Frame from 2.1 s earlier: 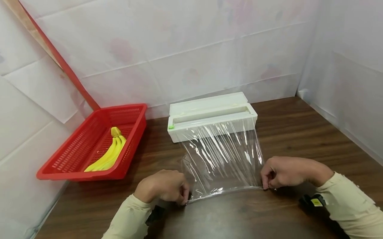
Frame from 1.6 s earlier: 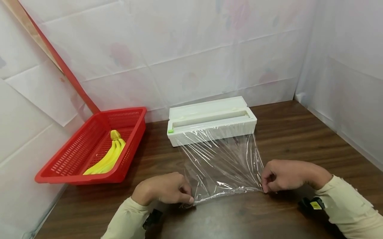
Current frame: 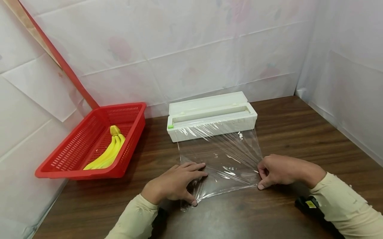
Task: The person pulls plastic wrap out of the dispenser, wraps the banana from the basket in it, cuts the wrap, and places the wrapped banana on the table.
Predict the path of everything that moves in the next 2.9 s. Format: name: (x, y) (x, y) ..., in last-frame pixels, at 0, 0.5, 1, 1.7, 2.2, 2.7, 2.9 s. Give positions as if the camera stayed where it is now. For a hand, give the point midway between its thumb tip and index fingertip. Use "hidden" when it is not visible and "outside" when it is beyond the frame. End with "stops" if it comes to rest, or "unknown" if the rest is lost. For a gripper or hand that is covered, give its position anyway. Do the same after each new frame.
left hand: (198, 189) (197, 193) (198, 184) (193, 167) (178, 153) (169, 139) (169, 138)
right hand: (259, 185) (261, 189) (259, 180) (254, 151) (252, 145) (247, 130) (245, 126)

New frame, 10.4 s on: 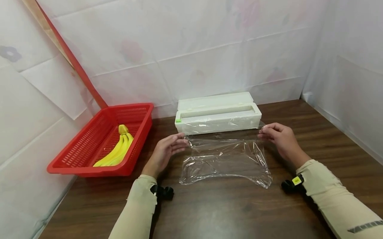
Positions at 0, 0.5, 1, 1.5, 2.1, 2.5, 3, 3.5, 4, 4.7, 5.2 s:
clear plastic wrap sheet: (224, 154) (224, 154) (224, 155) (224, 158) (226, 164) (227, 165) (228, 166) (229, 170) stops
left hand: (176, 136) (175, 142) (184, 162) (188, 182) (190, 200) (192, 208) (191, 216) (191, 221) (193, 222) (214, 202) (213, 203)
right hand: (258, 130) (262, 131) (253, 157) (251, 180) (258, 189) (260, 193) (263, 196) (268, 202) (268, 199) (271, 200) (273, 207)

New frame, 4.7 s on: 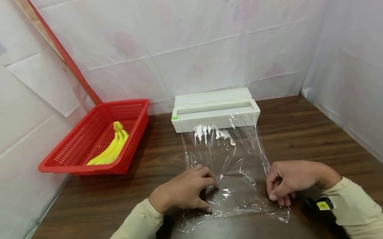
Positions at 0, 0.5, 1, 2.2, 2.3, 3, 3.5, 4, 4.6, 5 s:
left hand: (211, 201) (210, 202) (208, 198) (199, 196) (199, 197) (197, 201) (190, 211) (189, 213) (182, 219) (180, 221)
right hand: (269, 200) (271, 206) (274, 211) (269, 202) (271, 200) (274, 197) (280, 201) (281, 201) (280, 207) (282, 206)

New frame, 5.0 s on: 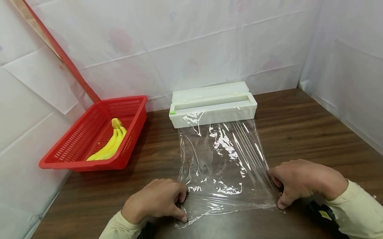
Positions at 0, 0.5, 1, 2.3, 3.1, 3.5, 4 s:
left hand: (178, 213) (180, 205) (183, 184) (176, 173) (173, 159) (167, 156) (159, 150)
right hand: (277, 197) (277, 194) (264, 169) (253, 173) stops

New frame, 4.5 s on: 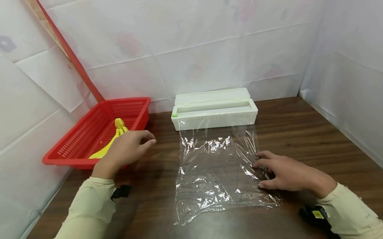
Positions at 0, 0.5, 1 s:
left hand: (149, 143) (143, 142) (134, 135)

